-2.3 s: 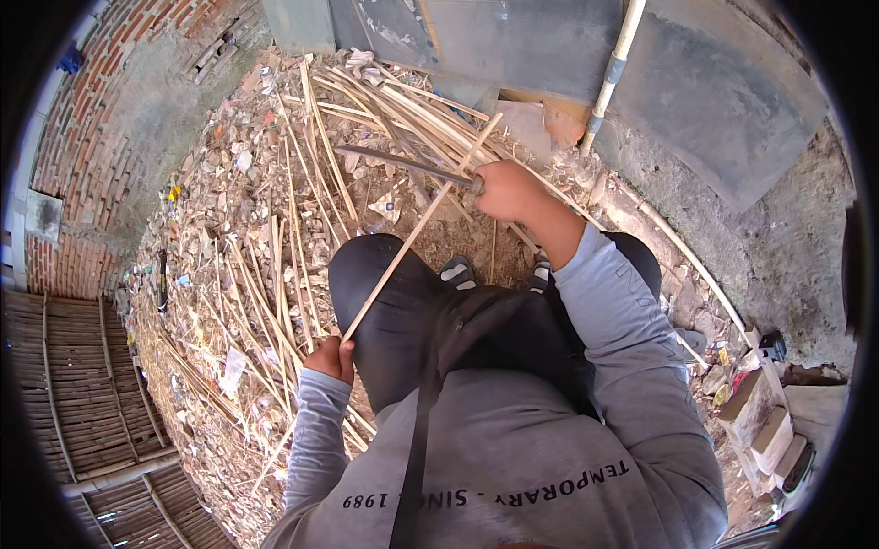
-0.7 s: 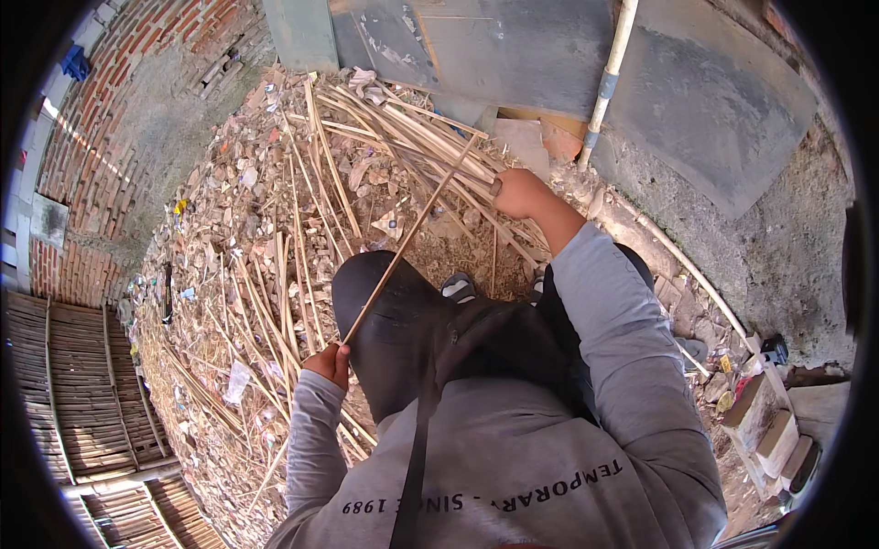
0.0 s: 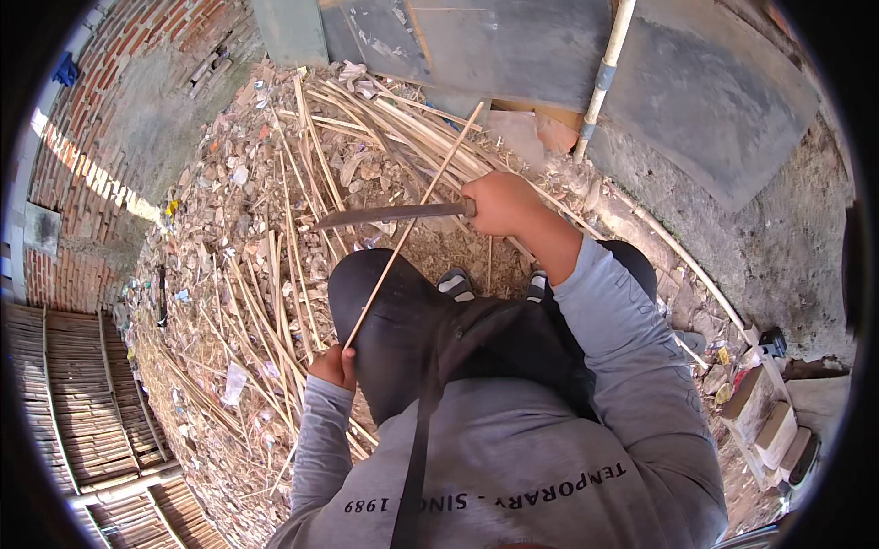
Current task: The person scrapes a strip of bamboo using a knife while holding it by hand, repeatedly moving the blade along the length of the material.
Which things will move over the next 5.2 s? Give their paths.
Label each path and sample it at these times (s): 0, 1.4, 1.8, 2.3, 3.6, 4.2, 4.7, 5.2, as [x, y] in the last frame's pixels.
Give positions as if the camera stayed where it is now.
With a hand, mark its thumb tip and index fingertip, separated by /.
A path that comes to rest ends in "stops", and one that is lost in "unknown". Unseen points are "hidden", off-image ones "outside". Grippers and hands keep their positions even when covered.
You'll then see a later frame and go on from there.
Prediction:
long knife: [405, 211] [453, 158] [420, 180] [414, 195] [395, 221] [458, 139] [421, 197] [426, 160]
right hand: [481, 210]/[477, 199] [501, 201]/[495, 190] [489, 208]/[489, 199] [488, 206]/[486, 190] [473, 218]/[472, 208] [496, 192]/[498, 186] [481, 221]/[480, 216] [481, 200]/[481, 190]

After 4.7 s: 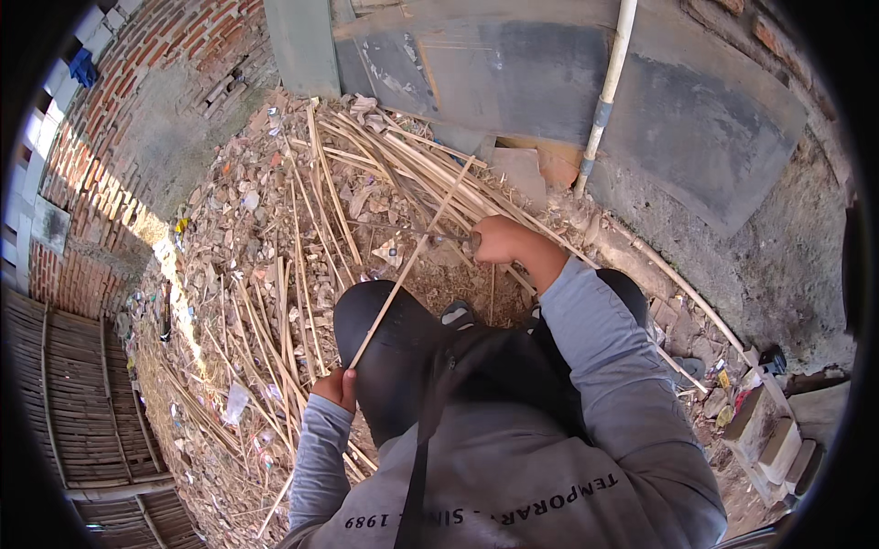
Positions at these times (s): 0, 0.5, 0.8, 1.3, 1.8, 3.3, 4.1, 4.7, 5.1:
long knife: [423, 232] [428, 197] [448, 193] [452, 189] [460, 181] [500, 133] [527, 231] [537, 278] [552, 281]
left hand: [352, 368]/[347, 381] [348, 374]/[344, 386] [353, 373]/[349, 384] [352, 373]/[345, 383] [350, 372]/[342, 384] [336, 388]/[334, 384] [350, 414]/[352, 421] [357, 418]/[358, 425] [362, 418]/[363, 423]
right hand: [480, 255]/[479, 250] [480, 234]/[480, 225] [482, 235]/[485, 228] [493, 232]/[493, 226] [496, 227]/[498, 222] [529, 188]/[544, 179] [575, 295]/[580, 298] [566, 296]/[567, 290] [583, 301]/[585, 301]

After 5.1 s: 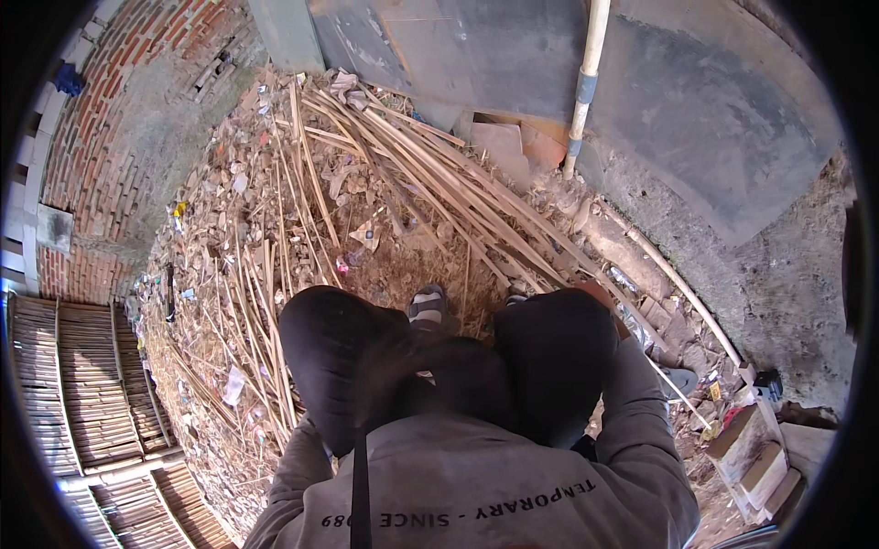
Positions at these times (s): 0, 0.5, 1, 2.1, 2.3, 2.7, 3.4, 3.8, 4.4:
long knife: [538, 270] [579, 261] [571, 252] [418, 412] [403, 398] [426, 147] [356, 253] [347, 254] [344, 247]
thin bamboo strip: [566, 244] [580, 208] [600, 208] [380, 312] [374, 318] [389, 258] [383, 254] [377, 261] [374, 267]
left hand: [338, 400]/[340, 404] [345, 391]/[348, 393] [298, 322]/[297, 318] [307, 313]/[293, 288] [298, 322]/[286, 307] [309, 364]/[312, 365] [315, 389]/[324, 400] [323, 388]/[318, 387] [318, 390]/[324, 388]
right hand: [569, 296]/[574, 295] [615, 297]/[615, 288] [628, 282]/[622, 273] [503, 419]/[478, 401] [493, 419]/[472, 393] [506, 270]/[549, 239] [426, 272]/[427, 252] [413, 270]/[412, 252] [407, 269]/[415, 253]

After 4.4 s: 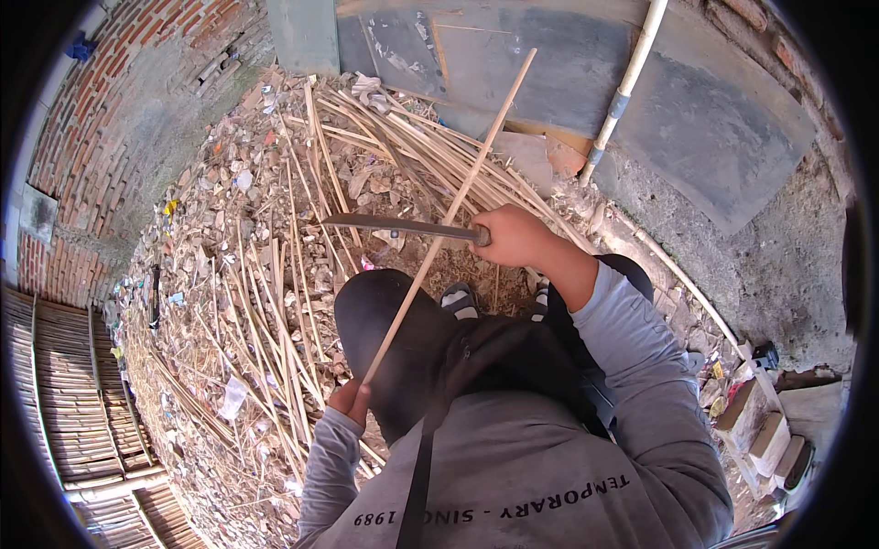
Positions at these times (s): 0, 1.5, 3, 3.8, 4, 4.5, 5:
long knife: [409, 226] [426, 198] [445, 192] [463, 124] [472, 119] [408, 215] [408, 246]
thin bamboo strip: [433, 251] [424, 241] [423, 269] [434, 246] [444, 235] [414, 275] [414, 283]
left hand: [366, 386]/[368, 385] [359, 383]/[355, 387] [351, 386]/[345, 396] [351, 395]/[342, 394] [371, 391]/[357, 390] [362, 383]/[358, 397] [365, 384]/[363, 387]
right hand: [478, 249]/[482, 234] [490, 233]/[491, 220] [492, 234]/[493, 221] [471, 205]/[469, 201] [471, 210]/[471, 210] [474, 240]/[480, 223] [476, 252]/[482, 240]

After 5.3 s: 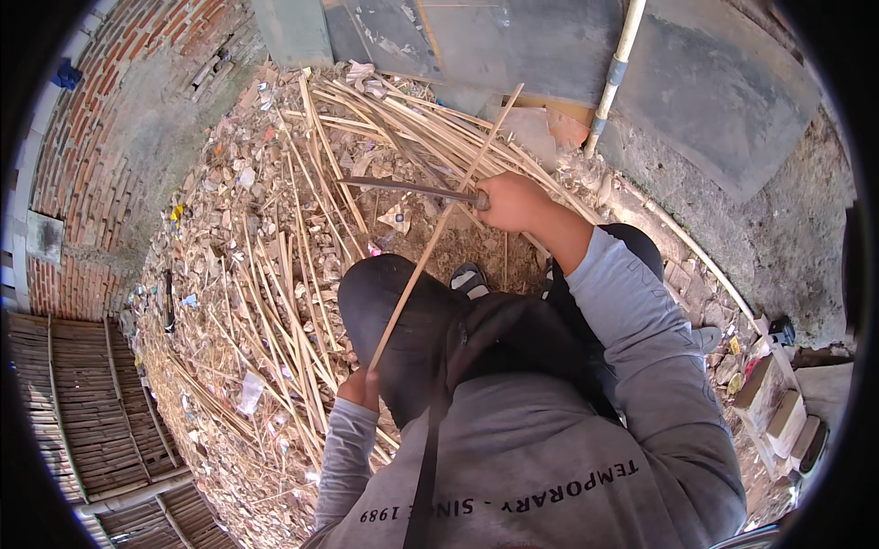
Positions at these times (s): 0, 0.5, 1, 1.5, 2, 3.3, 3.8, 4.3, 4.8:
long knife: [419, 189] [405, 222] [462, 95] [489, 88] [445, 158] [418, 189] [424, 187] [451, 161] [445, 159]
thin bamboo strip: [415, 277] [415, 277] [416, 266] [413, 241] [412, 260] [417, 274] stops
left hand: [372, 371]/[371, 373] [373, 371]/[370, 380] [362, 376]/[359, 384] [363, 365]/[356, 369] [369, 354]/[362, 355] [375, 369]/[373, 375] [378, 366]/[374, 375] [374, 364]/[374, 373] [372, 367]/[372, 367]
right hand: [481, 215]/[486, 202] [479, 225]/[481, 211] [474, 176]/[482, 177] [477, 163]/[471, 160] [471, 203]/[481, 190] [483, 215]/[490, 201] [494, 214]/[495, 204] [502, 202]/[500, 194] [500, 199]/[496, 188]

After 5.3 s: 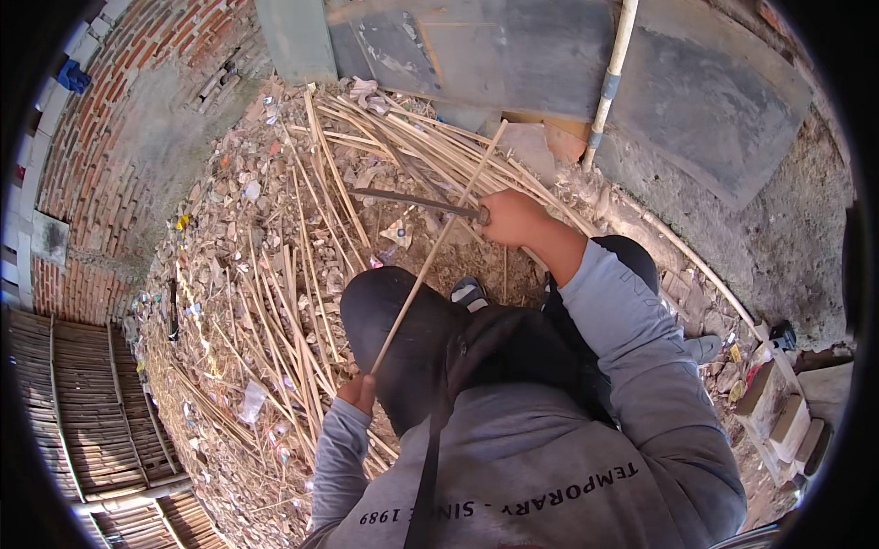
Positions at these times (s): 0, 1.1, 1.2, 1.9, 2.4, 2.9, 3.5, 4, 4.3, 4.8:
long knife: [423, 202] [423, 228] [444, 198] [413, 245] [421, 189] [402, 249] [415, 204] [401, 249] [401, 236] [403, 234]
thin bamboo strip: [416, 284] [419, 277] [416, 280] [417, 278] [399, 268] [398, 277] [401, 278] [401, 295] stops
right hand: [485, 229]/[489, 216] [487, 244]/[488, 235] [493, 233]/[493, 225] [487, 238]/[486, 230] [482, 220]/[482, 200] [473, 252]/[470, 236] [480, 231]/[477, 221] [477, 249]/[473, 239] stops

